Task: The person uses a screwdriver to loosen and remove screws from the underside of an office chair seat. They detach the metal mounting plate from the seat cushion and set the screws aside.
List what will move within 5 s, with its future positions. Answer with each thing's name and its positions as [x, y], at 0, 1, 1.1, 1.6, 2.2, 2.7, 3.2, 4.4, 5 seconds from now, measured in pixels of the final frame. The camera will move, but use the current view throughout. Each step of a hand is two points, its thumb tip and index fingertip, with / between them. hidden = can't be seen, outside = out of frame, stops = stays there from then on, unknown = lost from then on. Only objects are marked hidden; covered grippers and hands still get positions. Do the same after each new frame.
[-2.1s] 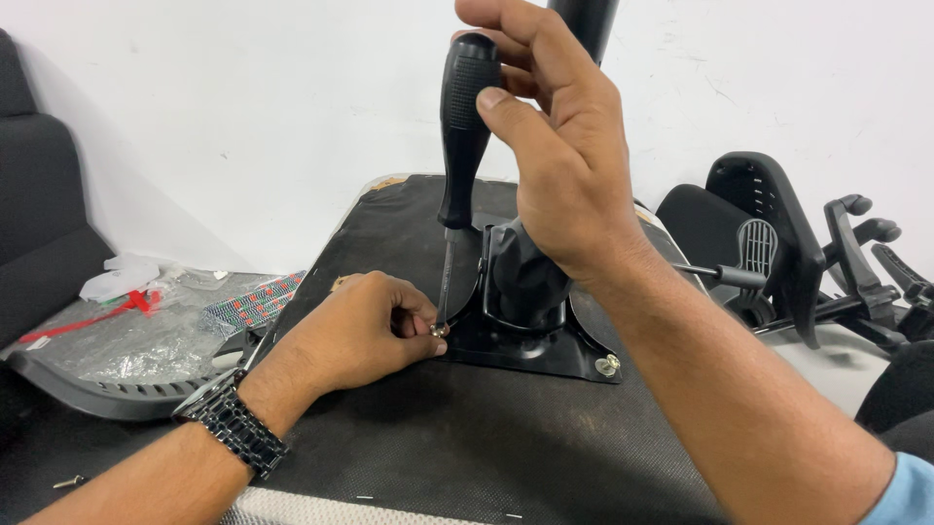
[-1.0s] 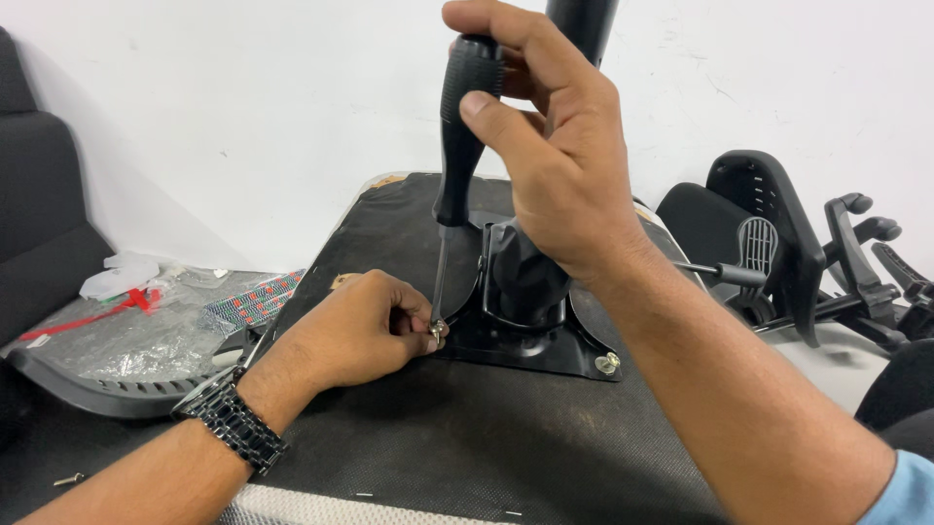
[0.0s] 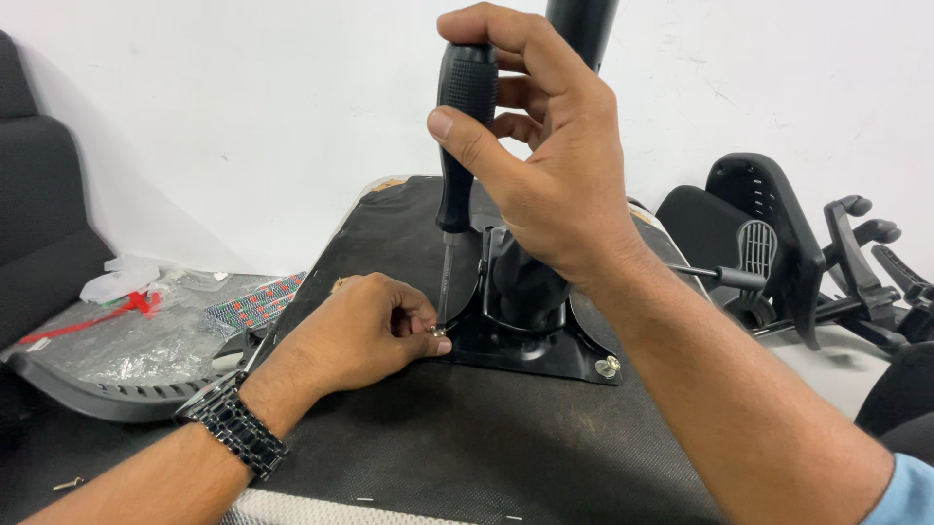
black-handled screwdriver: [457, 175] [444, 168] [448, 170] [484, 152] [455, 243] [452, 265] [459, 254] stops
small metal screw: [438, 332] [436, 329] [437, 329] [435, 330] [433, 330] [418, 333] [424, 336] [423, 342] [412, 349]
left hand: [446, 350]/[411, 348] [440, 348]/[403, 351] [441, 347]/[403, 351] [436, 344]/[427, 338] [441, 346]/[435, 335] [436, 313]/[423, 328] [421, 332]/[435, 321] [430, 350]/[436, 334] [423, 364]/[426, 348]
right hand: [448, 122]/[454, 50] [448, 90]/[445, 20] [436, 111]/[446, 29] [474, 95]/[520, 24] [443, 263]/[471, 231] [437, 276]/[484, 243] [454, 249]/[511, 213] [450, 251]/[506, 216] [451, 253]/[505, 217]

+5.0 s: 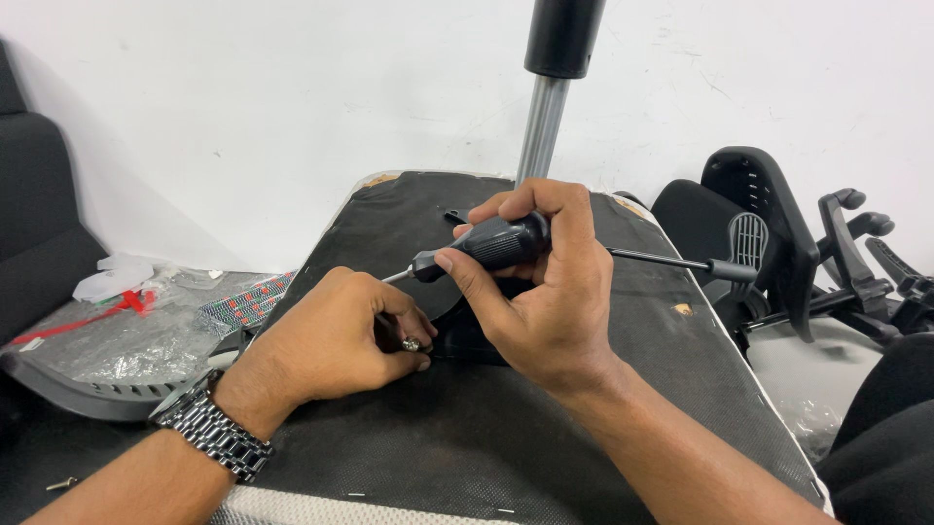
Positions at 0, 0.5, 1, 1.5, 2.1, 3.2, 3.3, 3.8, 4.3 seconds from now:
black-handled screwdriver: [454, 255] [452, 255] [439, 261] [440, 266] [441, 270] [414, 247] [411, 251] [402, 291] [390, 299]
small metal screw: [410, 346] [376, 319] [399, 255] [399, 262] [400, 265] [390, 266] [393, 266] [189, 405] outside
left hand: [420, 361]/[423, 344] [408, 327]/[399, 318] [380, 252]/[384, 239] [383, 261]/[388, 249] [377, 263]/[392, 220] [371, 269]/[375, 241] [373, 271]/[374, 243] [182, 408]/[171, 399] outside
right hand: [449, 249]/[503, 213] [444, 248]/[496, 209] [404, 279]/[409, 245] [402, 283]/[410, 259] [396, 282]/[403, 257] [402, 274]/[410, 260] [403, 277]/[411, 259] [408, 306]/[414, 292] [424, 321]/[417, 310]

